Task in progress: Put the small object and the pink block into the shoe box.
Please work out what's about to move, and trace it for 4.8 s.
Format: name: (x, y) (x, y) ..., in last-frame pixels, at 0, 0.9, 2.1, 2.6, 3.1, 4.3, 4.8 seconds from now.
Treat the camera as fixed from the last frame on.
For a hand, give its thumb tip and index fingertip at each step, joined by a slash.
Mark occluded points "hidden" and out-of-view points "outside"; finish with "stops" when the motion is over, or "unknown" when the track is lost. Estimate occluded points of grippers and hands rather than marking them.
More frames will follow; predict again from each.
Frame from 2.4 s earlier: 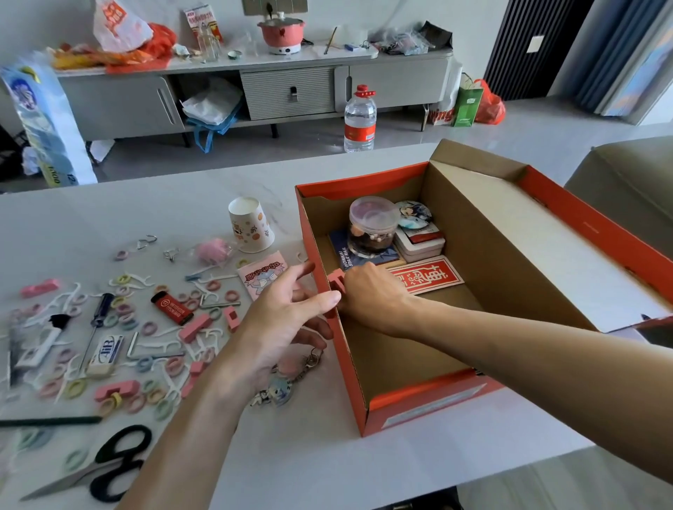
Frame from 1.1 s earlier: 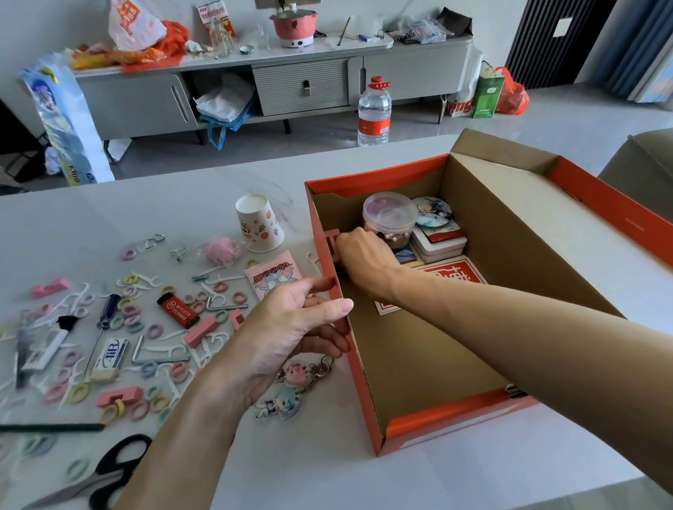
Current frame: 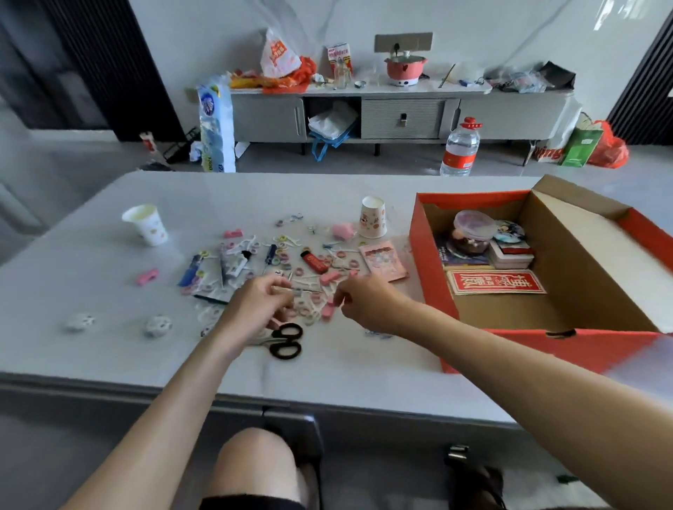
pink notched block piece: (147, 277) (151, 273) (351, 256) (350, 259) (350, 259) (357, 266) (355, 267)
pink notched block pieces: (330, 278) (318, 294) (362, 248) (358, 260) (362, 260) (368, 267) (365, 267)
left hand: (286, 294)/(288, 290) (145, 272)/(147, 275) (355, 250)/(361, 246) (352, 258)/(361, 250) (350, 257)/(359, 256) (360, 261)/(365, 258) (358, 260)/(367, 261)
right hand: (345, 298)/(332, 298) (306, 296)/(310, 290) (363, 236)/(360, 247) (367, 246)/(354, 266) (362, 265)/(366, 266) (362, 253)/(370, 252) (368, 262)/(365, 249)

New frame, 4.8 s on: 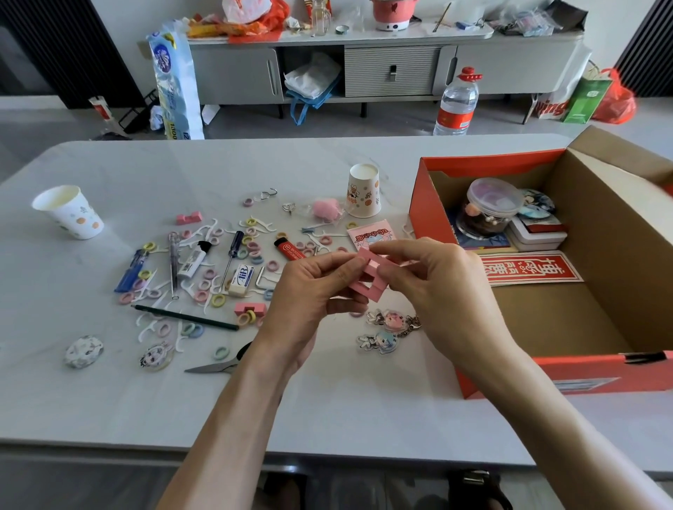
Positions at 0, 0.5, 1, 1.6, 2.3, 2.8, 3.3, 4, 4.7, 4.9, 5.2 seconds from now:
pink notched block piece: (366, 287) (347, 284) (453, 248) (459, 273) (449, 257) (447, 245) (447, 242) hidden hidden hidden hidden
pink notched block pieces: (373, 267) (360, 269) (466, 231) (467, 267) (451, 251) (448, 240) (448, 237) hidden hidden hidden hidden
pink notched block piece: (188, 218) (188, 218) (188, 218) (188, 218) (188, 218) (188, 218) (188, 218) (188, 218) (188, 218) (194, 215) (149, 202)
pink notched block piece: (342, 266) (342, 266) (342, 266) (342, 266) (342, 266) (342, 266) (342, 266) (342, 264) (282, 239) (268, 233) (257, 276)
left hand: (364, 260)/(377, 259) (351, 255)/(359, 264) (464, 204)/(461, 222) (449, 222)/(439, 212) (455, 231)/(450, 231) (456, 233)/(446, 232) (449, 234)/(444, 238) (264, 307)/(259, 298) (179, 219)/(180, 204) (188, 218)/(195, 218) (153, 209)/(148, 207)
right hand: (379, 262)/(373, 242) (355, 299)/(365, 255) (460, 245)/(478, 203) (454, 277)/(487, 276) (443, 257)/(465, 258) (450, 241)/(459, 245) (455, 241)/(463, 244) (341, 283)/(344, 265) (278, 231)/(267, 237) (260, 235)/(249, 237) (233, 293)/(245, 286)

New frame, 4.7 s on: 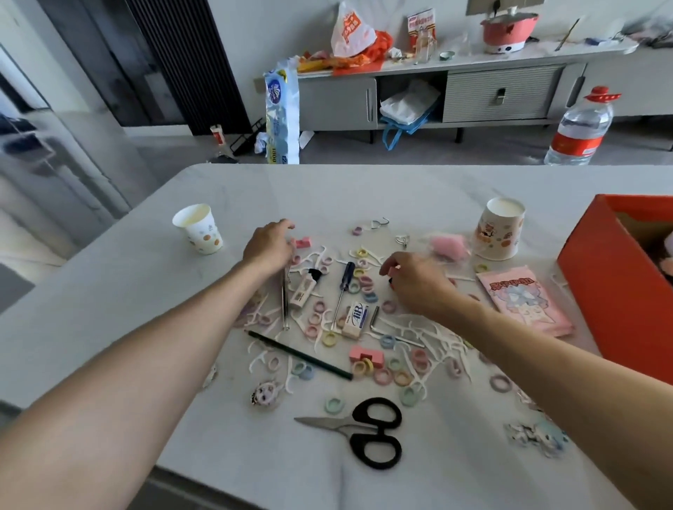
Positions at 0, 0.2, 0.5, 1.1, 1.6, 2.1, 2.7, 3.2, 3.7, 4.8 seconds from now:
pink notched block piece: (301, 243) (304, 242) (270, 229) (333, 322) (396, 336) (466, 348) (479, 389) (436, 381) (480, 373) (491, 371)
pink notched block piece: (366, 355) (366, 355) (366, 355) (400, 334) (477, 321) (531, 345) (521, 347) (546, 337) (532, 348) (525, 361)
pink notched block piece: (397, 279) (377, 268) (363, 318) hidden hidden hidden hidden hidden hidden hidden
left hand: (290, 245)/(292, 231) (297, 245)/(305, 246) (273, 236)/(269, 234) (340, 320)/(346, 303) (396, 318)/(418, 309) (465, 322)/(467, 311) (493, 358)/(509, 352) (445, 351)/(450, 350) (494, 344)/(489, 343) (495, 341)/(488, 338)
right hand: (396, 270)/(381, 274) (376, 273)/(363, 274) (347, 337)/(361, 331) (425, 328)/(421, 322) (471, 331)/(484, 347) (516, 355)/(521, 370) (503, 351)/(496, 357) (523, 332)/(519, 344) (505, 338)/(501, 361) (503, 369)/(519, 344)

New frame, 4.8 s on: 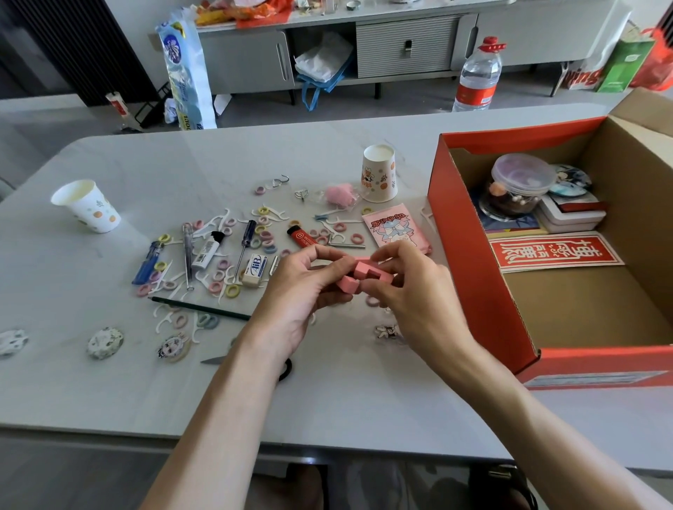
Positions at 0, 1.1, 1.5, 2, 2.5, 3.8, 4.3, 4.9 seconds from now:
pink notched block piece: (349, 284) (338, 297) (338, 283) (355, 280) (354, 281) (357, 280) (355, 277) (361, 274)
pink notched block piece: (372, 271) (368, 282) (368, 272) (376, 268) (385, 252) (365, 269) (364, 267) (372, 264)
left hand: (352, 260)/(348, 259) (352, 277)/(348, 258) (342, 254)/(345, 260) (353, 272)/(359, 261) (350, 269)/(352, 258) (353, 275)/(358, 261) (350, 263)/(355, 256) (358, 253)/(364, 253)
right hand: (359, 282)/(371, 260) (366, 266)/(372, 279) (368, 270)/(375, 271) (370, 268)/(376, 270) (383, 256)/(381, 271) (366, 265)/(371, 264) (359, 279)/(367, 267) (369, 271)/(379, 260)

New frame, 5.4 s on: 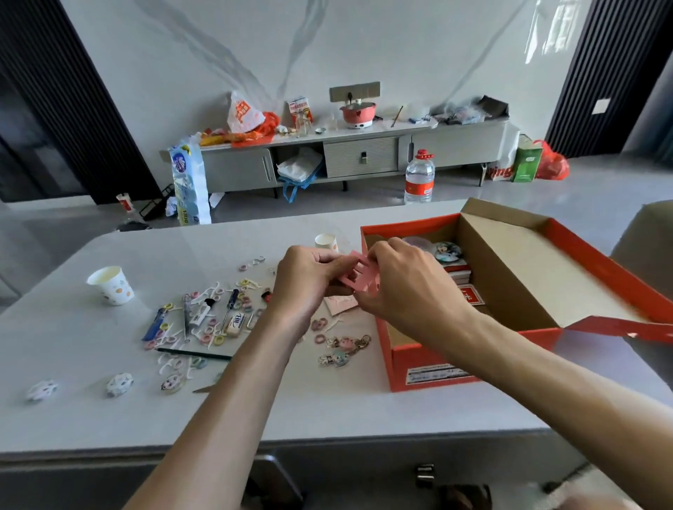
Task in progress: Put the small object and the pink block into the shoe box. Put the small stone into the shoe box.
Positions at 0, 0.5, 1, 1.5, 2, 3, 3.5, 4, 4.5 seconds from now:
pink notched block piece: (361, 273) (385, 270) (379, 275) (378, 272) (376, 268) hidden hidden hidden hidden
pink notched block piece: (367, 269) (390, 266) (381, 273) (380, 270) hidden hidden hidden hidden hidden
white patterned stone-like object: (42, 390) (42, 390) (42, 390) (42, 390) (42, 390) (42, 390) (42, 390) (42, 377) (63, 383)
left hand: (357, 255)/(360, 263) (370, 258)/(367, 258) (377, 274)/(370, 261) (376, 278)/(376, 270) (374, 279)/(376, 275) (210, 349)/(219, 342) (122, 393)/(112, 372) (43, 377)/(27, 379) (53, 384)/(53, 378)
right hand: (355, 286)/(368, 259) (385, 275)/(398, 278) (385, 276)/(387, 278) (386, 270)/(384, 273) (388, 263)/(382, 267) (261, 341)/(249, 333) (196, 382)/(195, 369) (162, 386)/(167, 373) (163, 392)/(164, 372)

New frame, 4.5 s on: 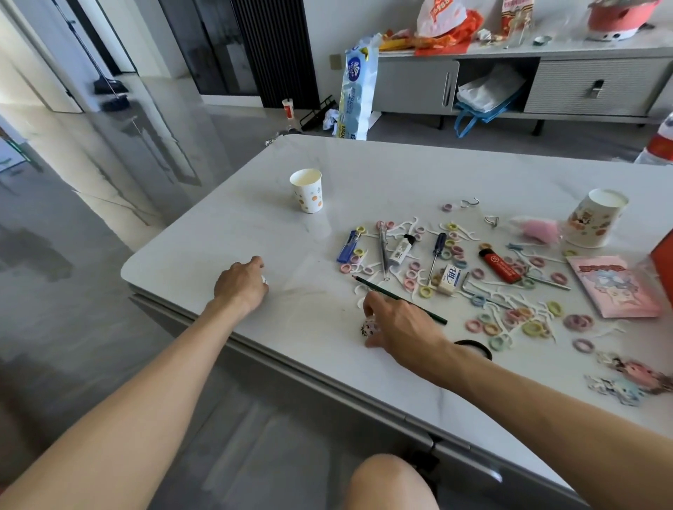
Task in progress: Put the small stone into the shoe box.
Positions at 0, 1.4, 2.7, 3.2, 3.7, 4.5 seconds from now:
white patterned stone-like object: (263, 279) outside outside outside outside outside
small round cartoon-patterned object: (370, 328) outside outside hidden hidden outside
left hand: (261, 280)/(258, 273) outside outside outside outside outside
right hand: (367, 334)/(373, 313) outside outside outside outside outside

